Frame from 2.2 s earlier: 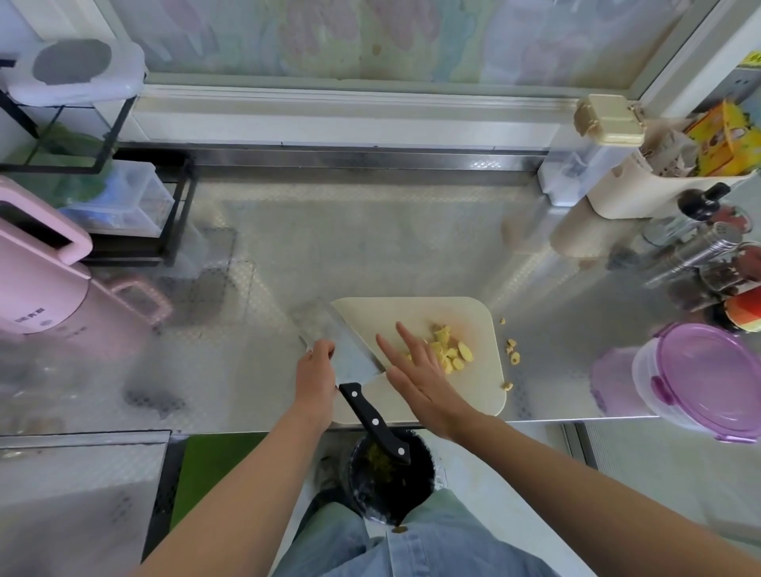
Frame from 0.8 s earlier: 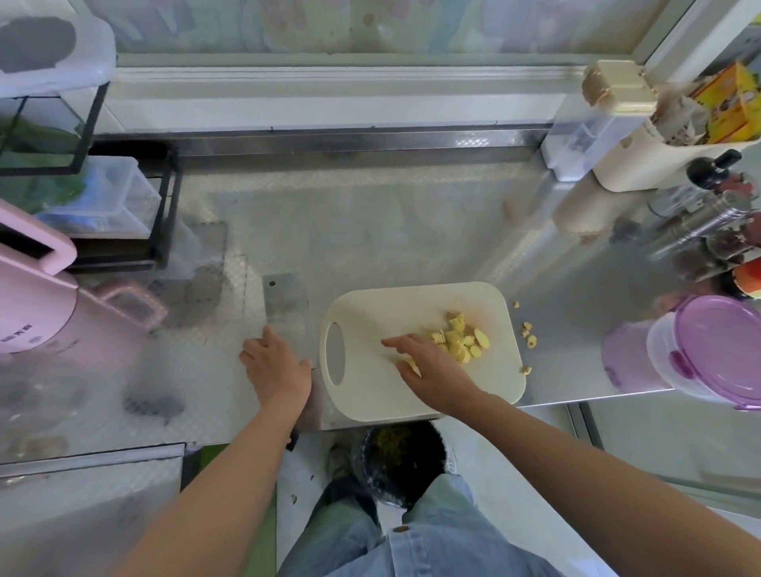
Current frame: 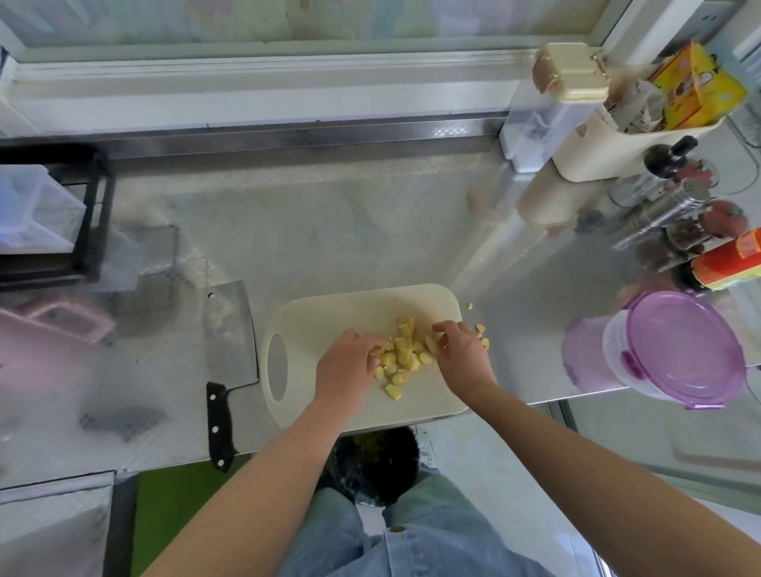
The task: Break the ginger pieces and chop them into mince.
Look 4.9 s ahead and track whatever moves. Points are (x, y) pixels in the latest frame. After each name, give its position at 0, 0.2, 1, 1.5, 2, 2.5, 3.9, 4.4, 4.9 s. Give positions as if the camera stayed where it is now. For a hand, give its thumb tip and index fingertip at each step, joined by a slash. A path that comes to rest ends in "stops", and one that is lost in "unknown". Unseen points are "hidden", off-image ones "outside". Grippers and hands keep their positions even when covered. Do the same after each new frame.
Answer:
oval ginger piece: hidden hidden hidden (327, 324) (309, 317) stops
left hand: (375, 351)/(385, 337) (375, 351)/(382, 336) (368, 338)/(368, 334) (318, 320)/(317, 322) (349, 327)/(350, 321) (376, 352)/(377, 344) (308, 324)/(318, 308) (346, 345)/(352, 329) (379, 361)/(381, 350)
right hand: (446, 348)/(435, 329) (432, 348)/(430, 337) (401, 327)/(398, 323) (382, 336)/(378, 334) (399, 352)/(411, 345) (404, 345)/(412, 339) (339, 319)/(347, 318) (396, 306)/(397, 309) (411, 356)/(418, 344)

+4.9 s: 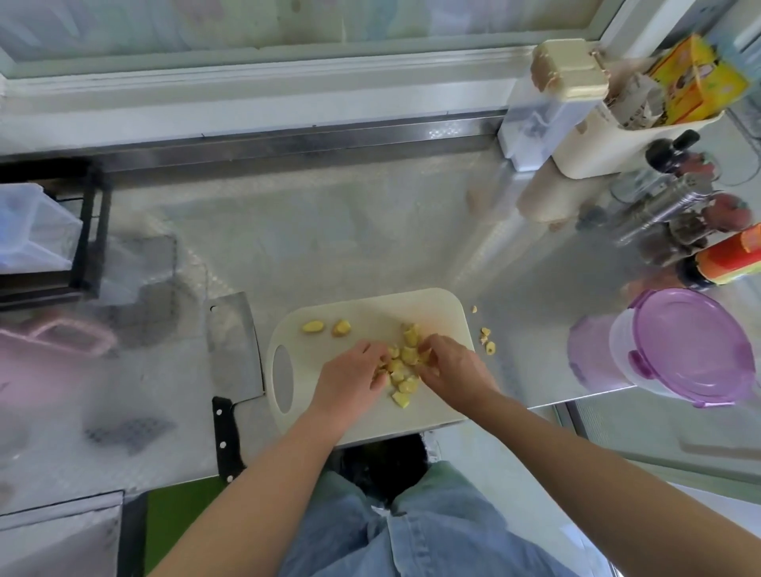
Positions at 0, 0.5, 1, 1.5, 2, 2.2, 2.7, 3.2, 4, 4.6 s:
left hand: (385, 370)/(386, 358) (386, 366)/(384, 357) (372, 347)/(374, 335) (337, 331)/(337, 319) (368, 350)/(366, 343) (382, 356)/(379, 347) (376, 359)/(376, 349) (349, 328)/(349, 331) (360, 345)/(357, 344) (370, 379)/(365, 362)
right hand: (417, 363)/(424, 350) (403, 354)/(414, 350) (397, 338)/(388, 335) (365, 317)/(361, 314) (404, 341)/(401, 338) (426, 360)/(421, 349) (416, 373)/(418, 359) (362, 329)/(362, 328) (393, 340)/(386, 342) (397, 381)/(407, 368)

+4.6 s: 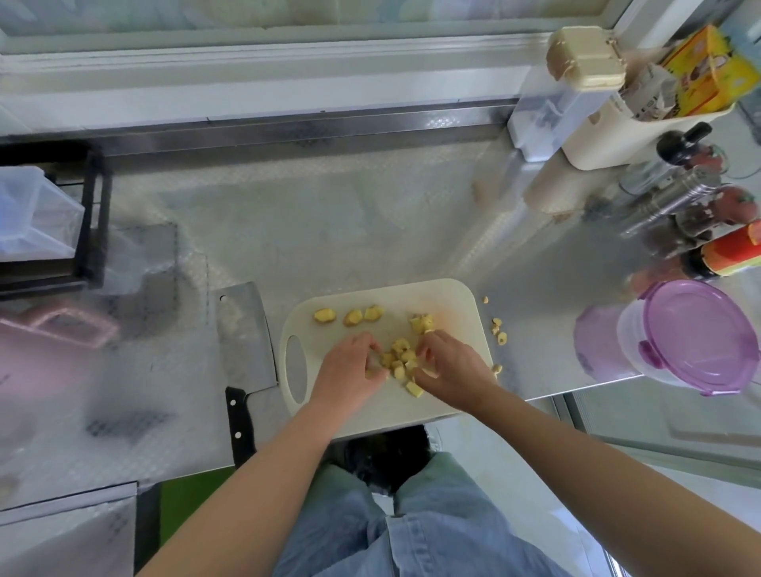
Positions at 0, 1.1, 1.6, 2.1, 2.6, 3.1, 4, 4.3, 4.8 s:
small ginger chunk: hidden hidden hidden (416, 340) (387, 304) (389, 309) hidden hidden hidden
left hand: (384, 369)/(379, 352) (384, 373)/(378, 351) (385, 379)/(378, 356) (370, 353)/(372, 341) (362, 330)/(362, 316) (368, 328)/(365, 315) (411, 322)/(413, 312) (418, 322)/(414, 318) (410, 349)/(407, 339)
right hand: (411, 371)/(420, 358) (425, 382)/(421, 373) (416, 391)/(412, 382) (416, 346)/(417, 341) (389, 304)/(390, 300) (392, 305)/(392, 302) (430, 321)/(427, 314) (435, 325)/(431, 316) (441, 323)/(432, 315)

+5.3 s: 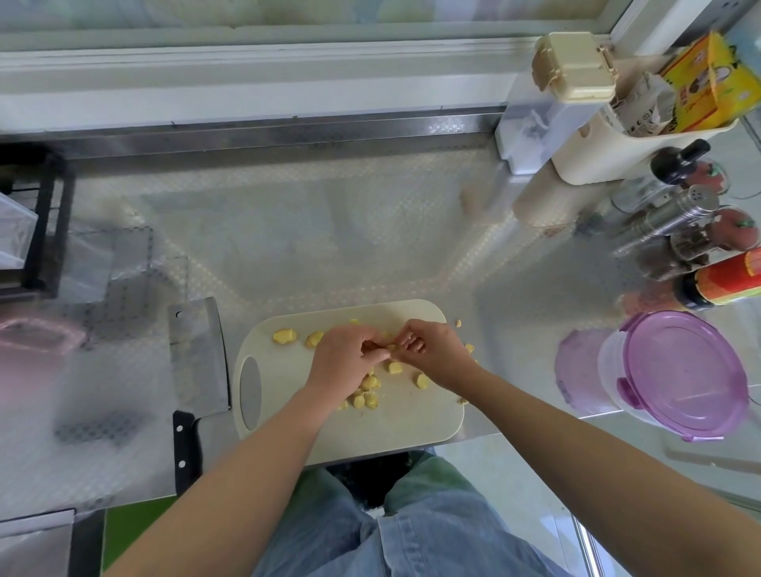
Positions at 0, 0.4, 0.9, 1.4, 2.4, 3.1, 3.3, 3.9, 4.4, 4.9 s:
pale ginger chunk: (390, 346) (414, 335) (395, 326) stops
small ginger slice: hidden hidden hidden hidden (378, 374) (307, 369) (288, 365) stops
left hand: (390, 351)/(388, 344) (390, 342)/(394, 332) (370, 351)/(371, 345) (355, 385)/(352, 374) (374, 381)/(375, 381) (304, 365)/(300, 370) (277, 355)/(274, 355) (354, 403)/(351, 395) (348, 396)/(349, 392) (348, 400)/(346, 394)
right hand: (394, 354)/(398, 347) (415, 342)/(420, 337) (400, 319)/(398, 314) (366, 380)/(379, 371) (383, 388)/(385, 375) (353, 371)/(343, 363) (357, 376)/(351, 373) (373, 408)/(377, 399) (360, 404)/(358, 392) (354, 407)/(360, 397)

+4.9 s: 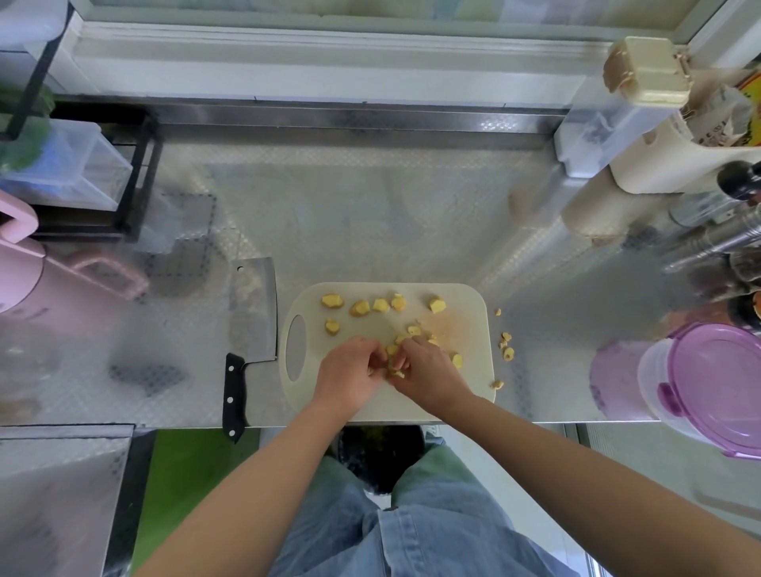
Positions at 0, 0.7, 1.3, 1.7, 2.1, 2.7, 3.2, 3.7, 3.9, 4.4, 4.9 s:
small ginger slice: hidden (400, 370) (386, 340) (369, 332) (356, 327) (355, 315) (356, 320) (343, 327) (347, 324) stops
left hand: (385, 367)/(383, 362) (397, 365)/(399, 363) (380, 347)/(383, 342) (363, 339)/(364, 337) (333, 325)/(335, 313) (356, 320)/(357, 310) (356, 323)/(354, 314) (328, 328)/(329, 315) (329, 323)/(330, 310) (368, 351)/(366, 349) (383, 359)/(379, 351)
right hand: (390, 375)/(397, 366) (395, 378)/(407, 364) (387, 356)/(395, 341) (367, 345)/(370, 337) (354, 336)/(368, 328) (357, 316)/(362, 321) (365, 320)/(367, 317) (349, 324)/(354, 320) (353, 319)/(356, 317) (419, 328)/(417, 328) (450, 360)/(443, 346)

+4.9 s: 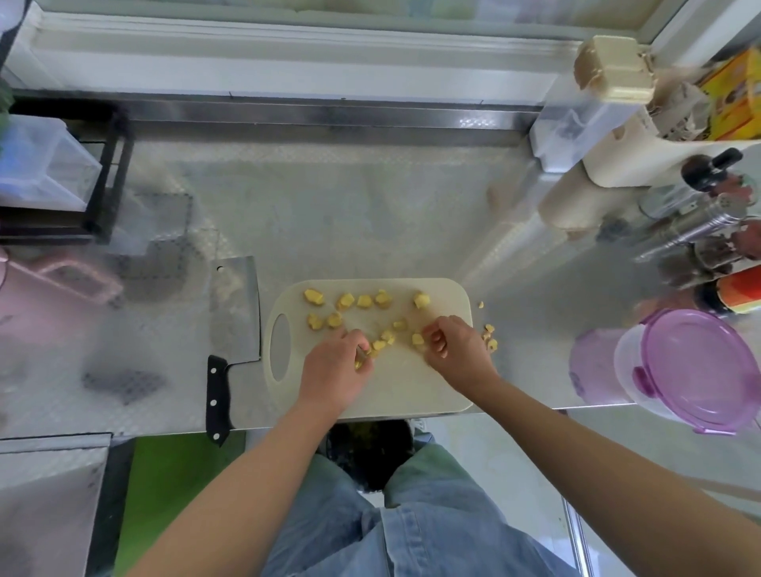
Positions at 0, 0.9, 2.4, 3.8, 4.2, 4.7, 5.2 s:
small ginger slice: (417, 340) (414, 335) (416, 334) (359, 323) stops
left hand: (370, 355)/(365, 347) (367, 345)/(366, 342) (396, 348)/(399, 335) (328, 328)/(333, 307) (333, 330)/(330, 313) (333, 342)/(329, 322) (332, 339)/(329, 323)
right hand: (436, 353)/(429, 340) (419, 338)/(416, 331) (421, 339)/(418, 333) (361, 327)/(361, 319) (363, 322)/(365, 318) (360, 338)/(361, 316) (354, 324)/(356, 310)

